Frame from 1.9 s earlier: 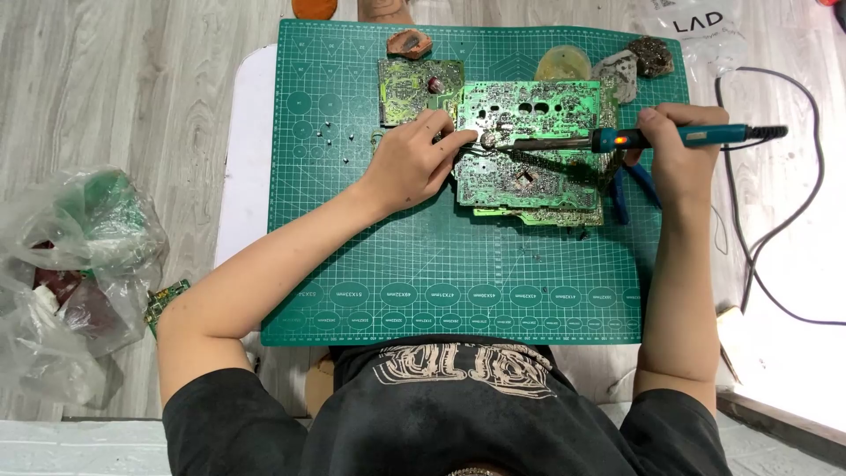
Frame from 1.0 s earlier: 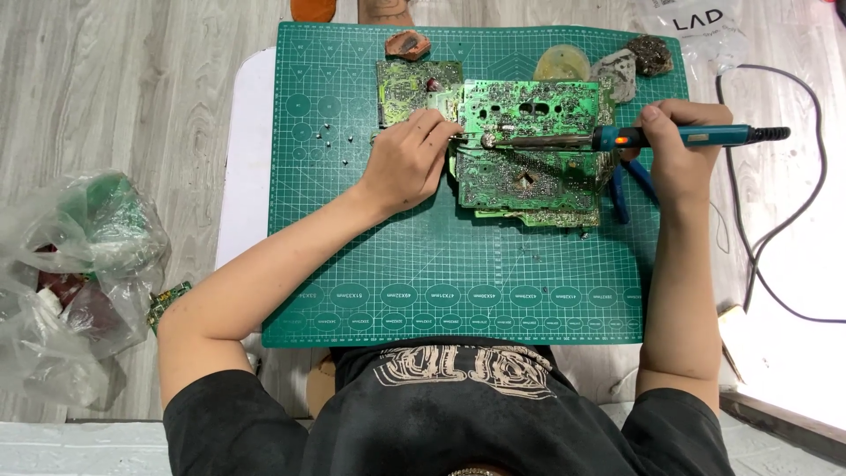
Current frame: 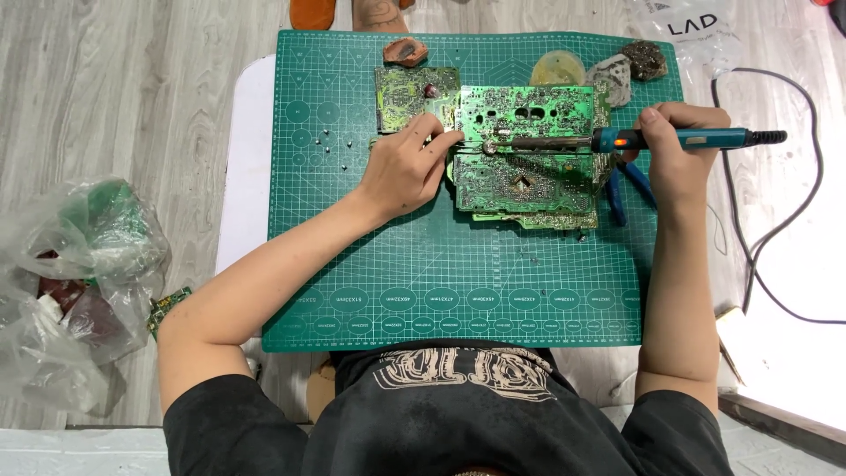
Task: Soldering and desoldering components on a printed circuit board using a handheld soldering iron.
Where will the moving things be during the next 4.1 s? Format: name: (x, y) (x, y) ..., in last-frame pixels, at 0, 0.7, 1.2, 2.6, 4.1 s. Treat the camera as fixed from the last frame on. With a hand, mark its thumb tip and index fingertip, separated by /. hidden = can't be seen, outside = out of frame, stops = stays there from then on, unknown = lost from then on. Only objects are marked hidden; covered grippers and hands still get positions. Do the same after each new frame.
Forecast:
right hand: (647, 114)/(646, 125) (643, 117)/(642, 138) (643, 118)/(645, 136) (641, 118)/(641, 142) (636, 111)/(633, 145)

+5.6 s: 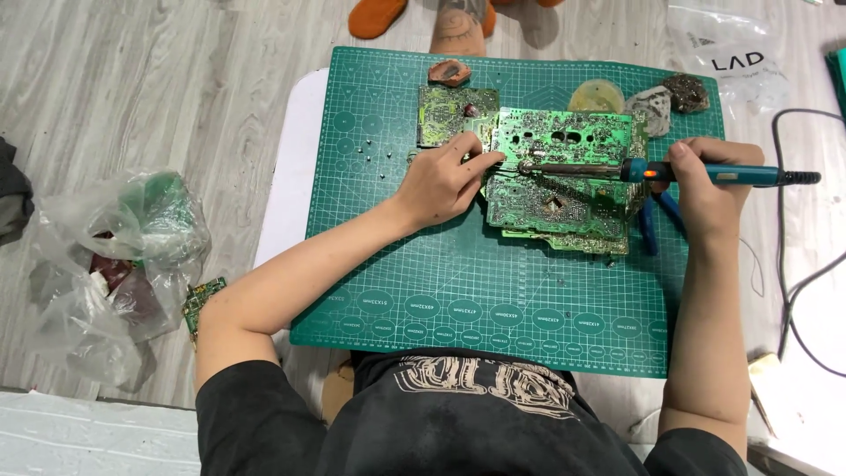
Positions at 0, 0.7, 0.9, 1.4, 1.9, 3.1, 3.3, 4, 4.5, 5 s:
right hand: (676, 150)/(670, 164) (675, 150)/(669, 160) (675, 151)/(670, 166) (677, 154)/(675, 178) (676, 155)/(678, 184) (672, 155)/(676, 184) (674, 157)/(676, 184) (674, 154)/(673, 173) stops

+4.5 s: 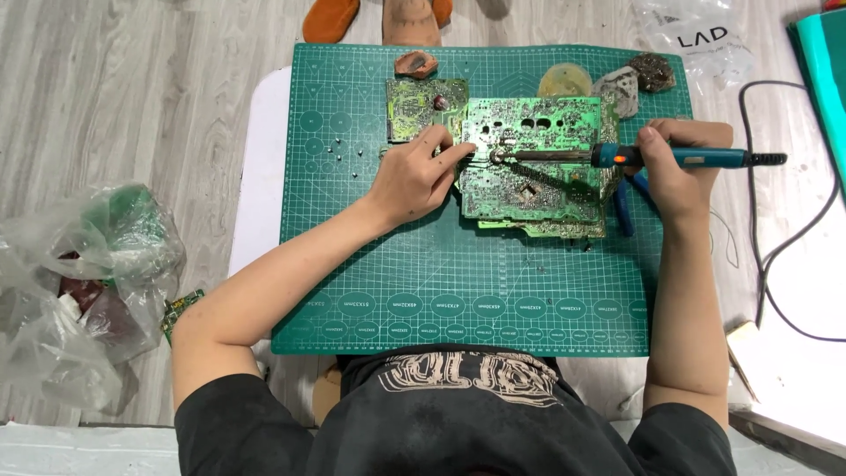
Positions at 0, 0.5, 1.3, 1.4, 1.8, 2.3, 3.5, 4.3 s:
right hand: (643, 134)/(641, 155) (643, 133)/(641, 158) (637, 133)/(645, 164) (640, 134)/(645, 163) (641, 135)/(639, 152) (645, 134)/(645, 157) (638, 130)/(642, 154) (629, 120)/(645, 169)

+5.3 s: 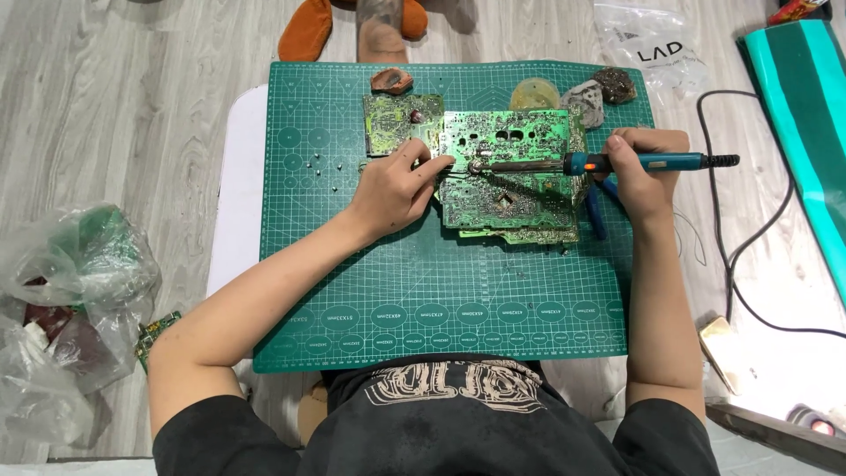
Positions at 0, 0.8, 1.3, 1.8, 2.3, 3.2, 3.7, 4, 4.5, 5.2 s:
right hand: (608, 132)/(623, 180) (613, 141)/(607, 161) (618, 141)/(617, 161) (620, 142)/(624, 166) (627, 137)/(615, 144) (622, 140)/(621, 162) (622, 140)/(628, 166) (622, 140)/(630, 166) (622, 145)/(627, 166) (622, 138)/(615, 158)

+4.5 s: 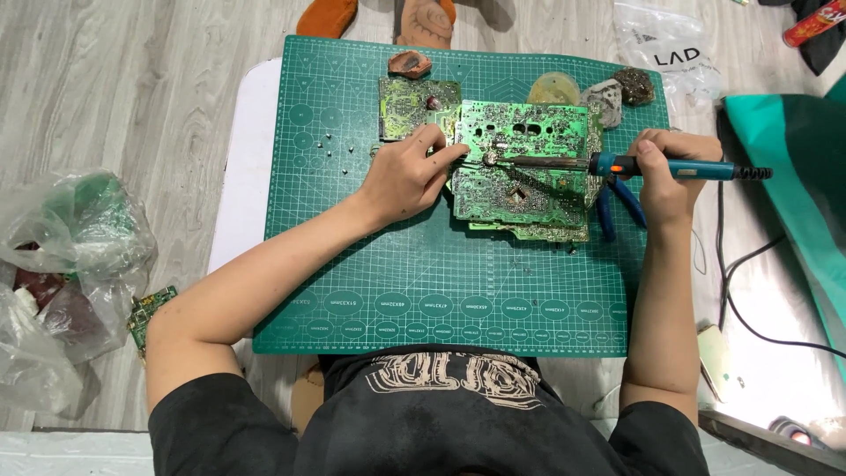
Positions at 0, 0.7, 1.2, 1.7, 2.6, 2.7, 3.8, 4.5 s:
right hand: (640, 150)/(644, 172) (642, 143)/(632, 163) (643, 141)/(629, 152) (642, 147)/(634, 163) (635, 147)/(636, 172) (637, 145)/(628, 163) (640, 145)/(629, 152) (632, 140)/(629, 165)

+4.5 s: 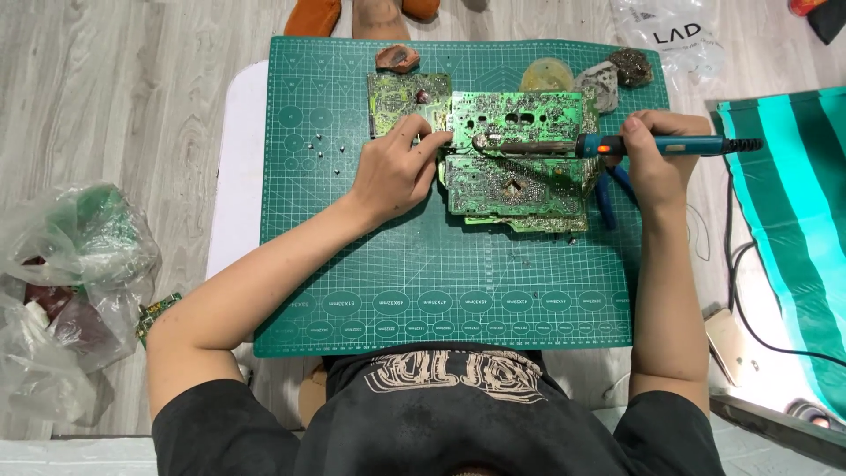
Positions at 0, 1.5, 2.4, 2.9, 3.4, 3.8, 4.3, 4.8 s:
teal soldering iron: (604, 145) (614, 131) stops
right hand: (625, 121)/(624, 147) (657, 94)/(650, 107) stops

